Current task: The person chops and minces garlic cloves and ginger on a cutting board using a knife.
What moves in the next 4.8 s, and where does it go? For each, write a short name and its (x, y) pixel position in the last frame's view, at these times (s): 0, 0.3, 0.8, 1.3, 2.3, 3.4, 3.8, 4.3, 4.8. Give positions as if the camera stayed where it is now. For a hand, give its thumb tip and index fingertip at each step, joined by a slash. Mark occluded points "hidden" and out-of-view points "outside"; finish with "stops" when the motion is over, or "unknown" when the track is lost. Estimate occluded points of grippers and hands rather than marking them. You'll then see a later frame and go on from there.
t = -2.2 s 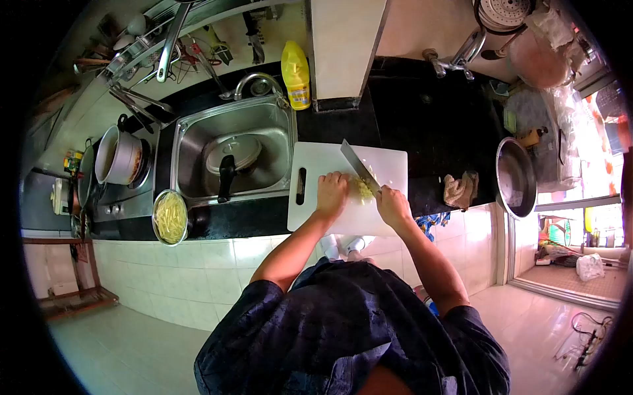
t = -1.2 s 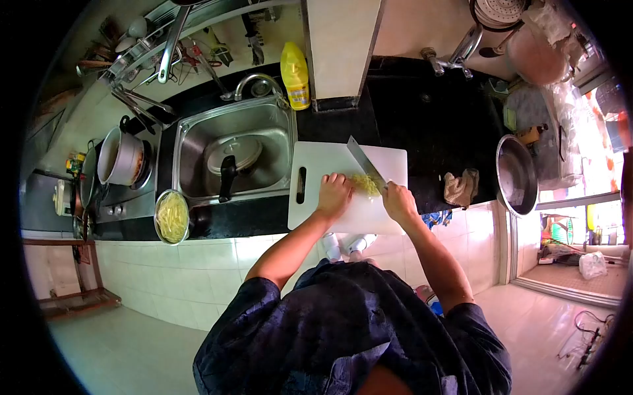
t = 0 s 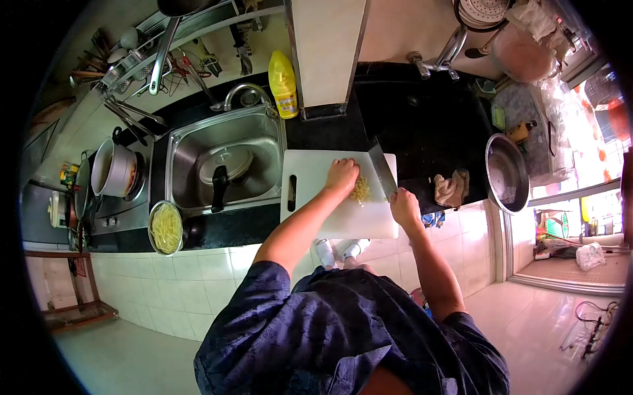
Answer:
steel cleaver: (383, 169) (367, 169) (353, 167) (340, 179) (343, 175) (363, 170) (354, 173) (341, 183) (352, 174)
left hand: (351, 175)/(354, 172) (338, 184)/(336, 183) (337, 191)/(334, 190) (338, 190)/(335, 191) (333, 193)/(330, 193) (340, 193)/(339, 190) (346, 191)/(342, 191) (339, 196)/(337, 196) (343, 191)/(342, 188)
right hand: (393, 193)/(397, 198) (381, 192)/(385, 196) (371, 193)/(376, 197) (359, 199)/(365, 205) (366, 197)/(370, 201) (380, 193)/(385, 197) (372, 194)/(378, 198) (365, 202)/(369, 206) (371, 193)/(376, 198)

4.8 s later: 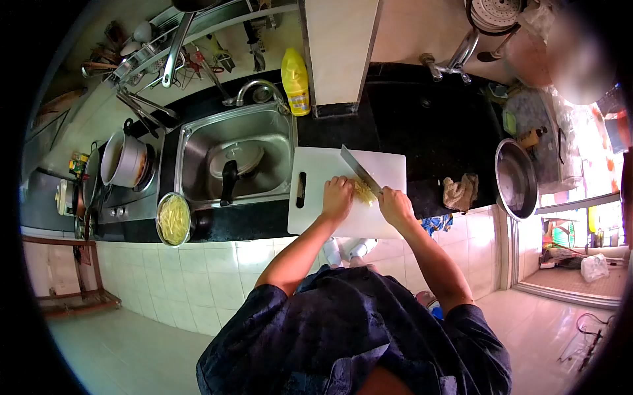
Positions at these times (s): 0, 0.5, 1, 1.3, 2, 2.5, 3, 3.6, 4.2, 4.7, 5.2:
steel cleaver: (362, 173) (354, 178) (363, 173) (363, 171) (370, 170) (360, 177) (351, 181) (376, 167) (360, 176) (366, 168) (359, 171)
left hand: (352, 190)/(351, 187) (352, 192)/(348, 192) (353, 201)/(349, 198) (355, 194)/(354, 192) (359, 207)/(361, 201) (353, 219)/(352, 216) (354, 214)/(353, 210) (373, 207)/(377, 197) (355, 208)/(353, 205) (357, 195)/(357, 191) (344, 201)/(341, 198)
right hand: (380, 193)/(385, 198) (374, 198)/(380, 204) (383, 193)/(389, 198) (383, 194)/(388, 199) (385, 190)/(391, 195) (378, 194)/(384, 200) (371, 199)/(378, 204) (391, 188)/(397, 192) (378, 195)/(385, 200) (383, 188)/(390, 193) (376, 193)/(382, 199)

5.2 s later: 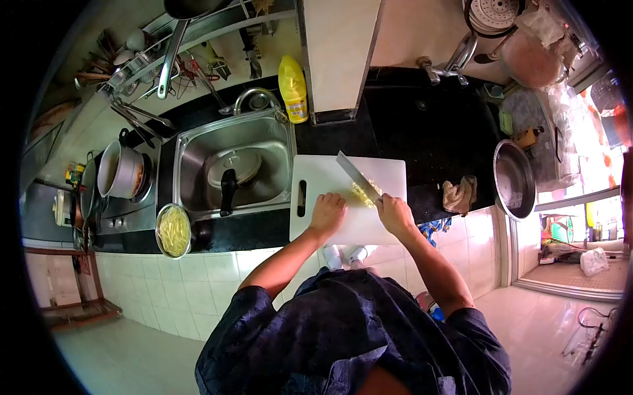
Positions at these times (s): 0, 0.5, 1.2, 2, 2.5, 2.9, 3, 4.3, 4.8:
steel cleaver: (359, 179) (368, 173) (354, 184) (375, 176) (391, 179) (397, 194) (398, 196) (391, 216) (381, 191)
left hand: (345, 208)/(342, 205) (352, 197)/(350, 196) (351, 211)/(349, 209) (345, 210)/(344, 207) (363, 225)/(362, 200) (385, 207)/(383, 182) (380, 201)/(377, 177) (355, 190)/(355, 182) (340, 202)/(337, 198)
right hand: (378, 200)/(383, 206) (384, 195)/(390, 199) (375, 206)/(382, 210) (389, 197)/(395, 202) (400, 202)/(402, 208) (406, 215)/(406, 226) (406, 217)/(408, 228) (427, 231)/(434, 226) (406, 195)/(417, 191)

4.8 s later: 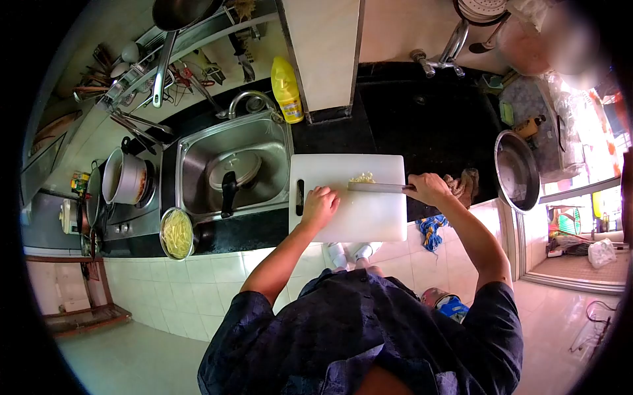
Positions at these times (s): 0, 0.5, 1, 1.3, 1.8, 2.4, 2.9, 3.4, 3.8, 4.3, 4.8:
steel cleaver: (379, 188) (396, 191) (379, 188) (366, 197) (395, 193) (388, 220) (386, 200) (393, 216) (370, 213) stops
left hand: (337, 200)/(335, 196) (346, 194)/(346, 191) (335, 188)/(335, 188) (332, 189)/(331, 187) (369, 174)/(368, 170) (357, 186)/(354, 188) (329, 185)/(330, 184) (360, 177)/(359, 178) (350, 188)/(348, 188) (353, 186)/(352, 185) (344, 181)/(343, 179)
right hand: (404, 191)/(415, 186) (407, 217)/(410, 219) (395, 216)/(399, 220) (384, 219)/(389, 223) (401, 218)/(401, 230) (414, 244)/(418, 244) (414, 214)/(418, 213) (421, 231)/(426, 224) (400, 229)/(399, 217) (437, 178)/(437, 177) (458, 99)/(458, 98)

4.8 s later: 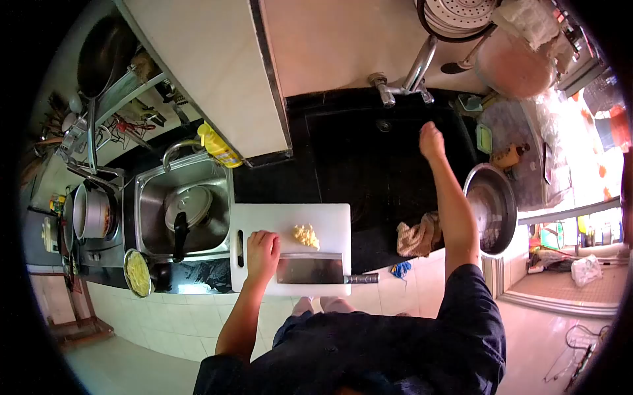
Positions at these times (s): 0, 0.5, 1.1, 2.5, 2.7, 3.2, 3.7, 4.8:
left hand: (277, 239)/(276, 238) (282, 244)/(281, 241) (291, 241)/(290, 239) (310, 228)/(310, 226) (313, 227)/(312, 225) (276, 241)/(276, 240) (253, 249)/(252, 248) (275, 239)/(275, 235)
right hand: (424, 130)/(424, 129) (418, 99)/(432, 105) (425, 103)/(433, 102) (399, 110)/(394, 113) (401, 109)/(395, 107) (418, 97)/(431, 101) (405, 155)/(401, 156) (330, 280)/(325, 273)

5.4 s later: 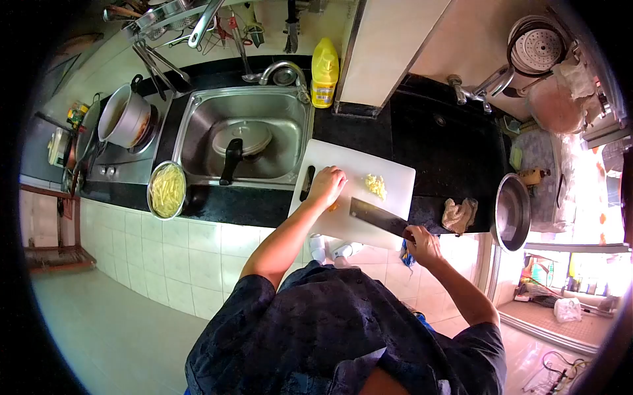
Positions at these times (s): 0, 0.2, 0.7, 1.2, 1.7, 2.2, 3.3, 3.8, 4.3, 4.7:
steel cleaver: (380, 218) (374, 199) (368, 195) (366, 194) (364, 201) (353, 208) (345, 208) (342, 204) (342, 202) (342, 197)
piece of ginger: (332, 207) (332, 207) (332, 207) (332, 207) (341, 198) (337, 197) (339, 198) (338, 198) stops
left hand: (344, 180)/(342, 181) (349, 183)/(348, 182) (347, 182)/(345, 182) (333, 187)/(332, 187) (344, 202)/(339, 191) (342, 199)/(337, 190) (342, 196)/(344, 189) (343, 197)/(342, 194) (341, 197)/(335, 199) (340, 195)/(334, 197)
right hand: (408, 238)/(407, 228) (392, 229)/(394, 230) (386, 224)/(388, 225) (384, 224)/(387, 225) (385, 229)/(386, 227) (381, 234)/(383, 232) (379, 234)/(378, 234) (373, 234)/(373, 233) (373, 231)/(372, 233) (364, 223)/(367, 229)

